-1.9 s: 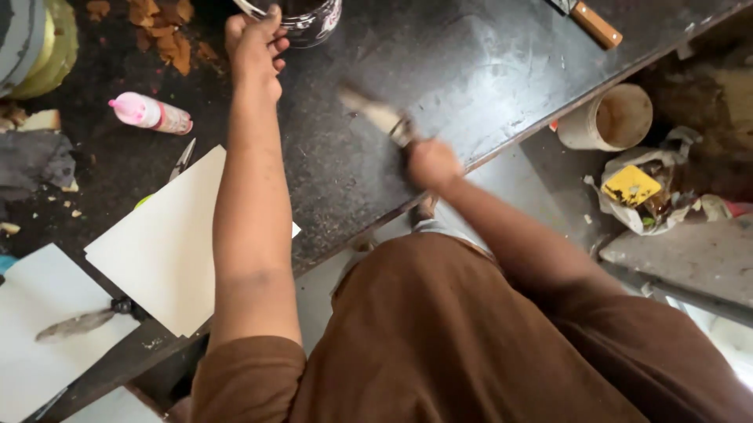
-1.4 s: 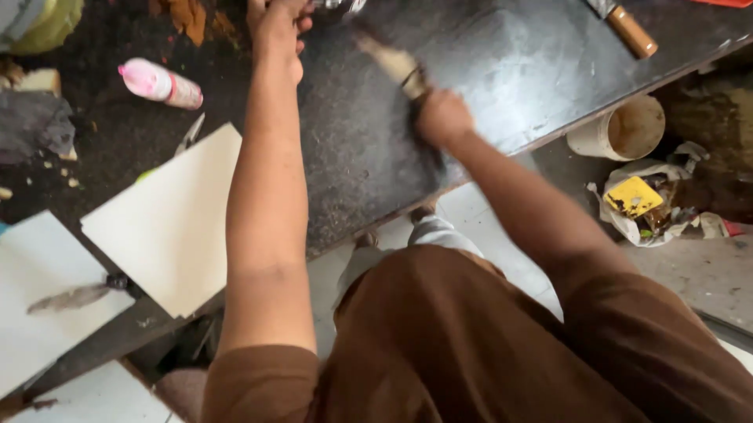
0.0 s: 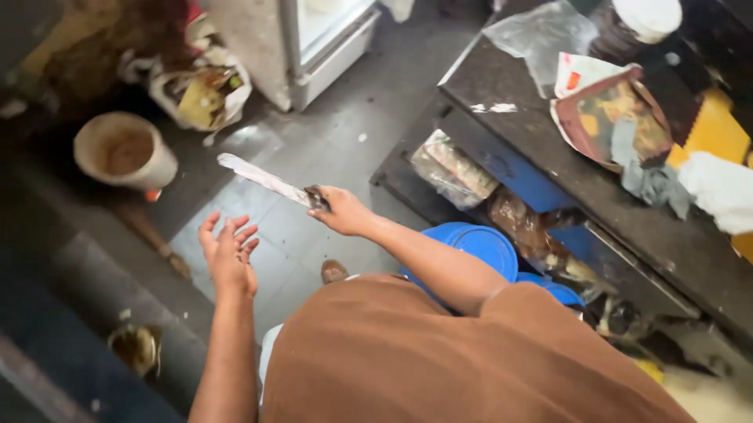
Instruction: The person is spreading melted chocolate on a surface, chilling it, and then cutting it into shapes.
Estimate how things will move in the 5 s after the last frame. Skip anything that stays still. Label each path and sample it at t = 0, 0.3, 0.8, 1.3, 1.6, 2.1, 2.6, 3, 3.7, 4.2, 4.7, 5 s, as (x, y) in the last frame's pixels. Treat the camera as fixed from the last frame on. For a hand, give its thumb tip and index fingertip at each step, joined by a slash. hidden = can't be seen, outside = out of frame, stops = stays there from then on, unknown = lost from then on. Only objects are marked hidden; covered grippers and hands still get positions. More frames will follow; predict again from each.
black-handled palette knife: (294, 194) (322, 161) (268, 105) (350, 108) (391, 112) (430, 183) outside outside outside outside stops
left hand: (230, 223)/(220, 215) (277, 151)/(273, 145) (238, 89)/(240, 88) (311, 69)/(310, 69) (357, 81)/(358, 81) (404, 145)/(409, 150) (350, 414)/(364, 417) outside outside outside outside outside
right hand: (311, 215)/(308, 194) (330, 182)/(334, 165) (272, 131)/(285, 112) (341, 123)/(356, 112) (378, 126)/(393, 118) (411, 188)/(418, 182) outside outside outside outside outside outside

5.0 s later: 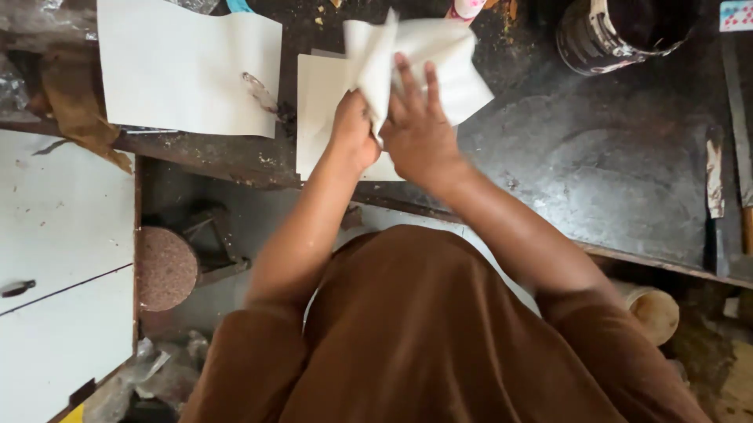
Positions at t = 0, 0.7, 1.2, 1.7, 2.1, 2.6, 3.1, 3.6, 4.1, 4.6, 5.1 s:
white paper sheet: (412, 71) (526, 102) (594, 144) (712, 323) outside outside outside hidden hidden hidden hidden
left hand: (368, 78)/(385, 71) (493, 83)/(515, 83) (603, 120)/(587, 125) (710, 297)/(694, 308) outside outside outside outside (724, 349)/(692, 299) (512, 235)/(504, 209) (313, 153)/(288, 141)
right hand: (390, 141)/(383, 115) (515, 164)/(539, 119) (561, 224)/(645, 189) (614, 367)/(667, 346) outside outside outside outside/(725, 413) (643, 357)/(664, 320) (602, 286)/(570, 218) (387, 191)/(381, 146)

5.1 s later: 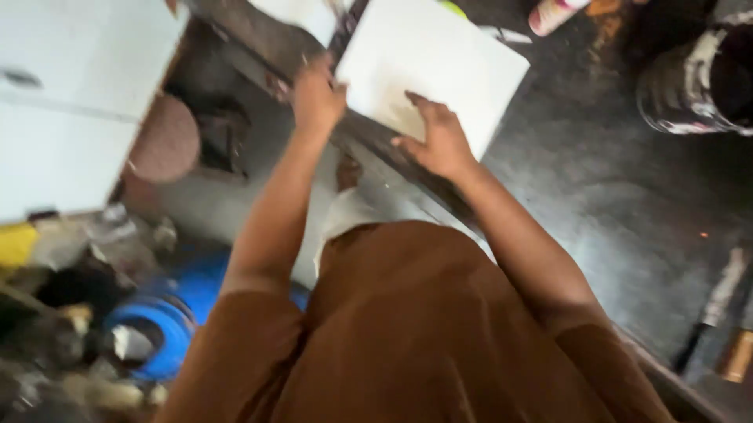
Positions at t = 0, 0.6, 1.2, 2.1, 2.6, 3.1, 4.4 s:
black-handled palette knife: (715, 308) hidden hidden hidden (723, 320) (732, 332) (714, 303)
tub of melted chocolate: (701, 82) (701, 82) (701, 82) hidden hidden (663, 116) outside
clear plastic sheet: hidden hidden hidden (618, 229) (665, 258) stops
left hand: (343, 75)/(323, 51) (342, 76)/(339, 72) (345, 74)/(346, 74) (551, 199)/(549, 187) (608, 198)/(617, 159) (659, 57)/(656, 68) outside
right hand: (396, 141)/(410, 93) (353, 95)/(365, 51) (363, 74)/(366, 53) (625, 309)/(639, 316) (693, 333)/(737, 334) (717, 349)/(737, 325) (722, 322)/(715, 299)

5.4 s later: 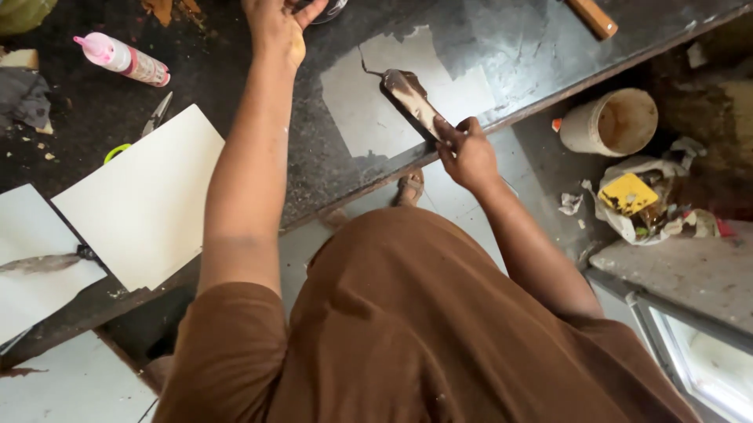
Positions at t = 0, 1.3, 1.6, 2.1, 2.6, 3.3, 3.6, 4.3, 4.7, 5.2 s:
black-handled palette knife: (429, 121) (430, 74) (450, 63) (424, 117) (450, 104) (466, 107) (425, 92) (414, 87) (409, 94) (449, 73)
right hand: (440, 147)/(435, 122) (424, 114)/(429, 101) (433, 116)/(443, 96) (441, 146)/(445, 137) (446, 131)/(459, 128) (460, 130)/(466, 112) (446, 118)/(457, 112) (423, 116)/(436, 103) (418, 129)/(435, 101) (458, 103)/(470, 98)

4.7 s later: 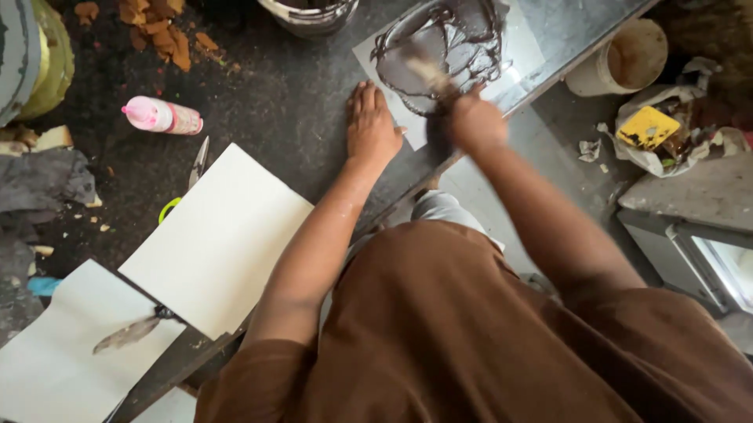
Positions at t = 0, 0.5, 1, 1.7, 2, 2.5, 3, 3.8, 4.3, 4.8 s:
black-handled palette knife: (440, 82) (476, 51) (498, 31) (490, 79) (483, 95) (464, 106) (479, 111) (437, 112) (465, 96) (411, 94)
right hand: (456, 116)/(468, 83) (492, 80)/(502, 72) (510, 54)/(511, 36) (515, 100)/(515, 83) (509, 121)/(509, 107) (486, 134)/(492, 126) (473, 143)/(473, 124) (457, 119)/(474, 108) (456, 91)/(455, 77) (413, 107)/(422, 96)

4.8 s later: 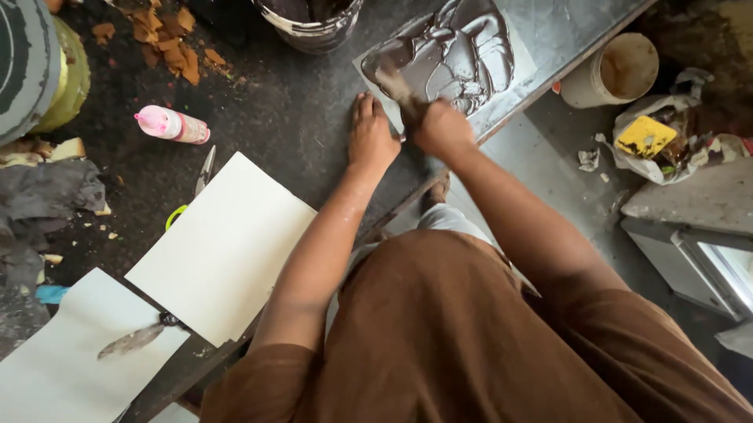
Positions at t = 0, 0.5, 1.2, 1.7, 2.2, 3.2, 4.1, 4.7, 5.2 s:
black-handled palette knife: (409, 103) (449, 80) (507, 32) (439, 88) (437, 97) (477, 94) (509, 70) (499, 90) (464, 106)
right hand: (411, 116)/(420, 105) (463, 88)/(467, 77) (512, 54)/(509, 36) (468, 97)/(475, 84) (455, 120)/(454, 107) (477, 117)/(472, 98) (516, 100)/(506, 83) (506, 113)/(516, 116) (487, 115)/(481, 97)

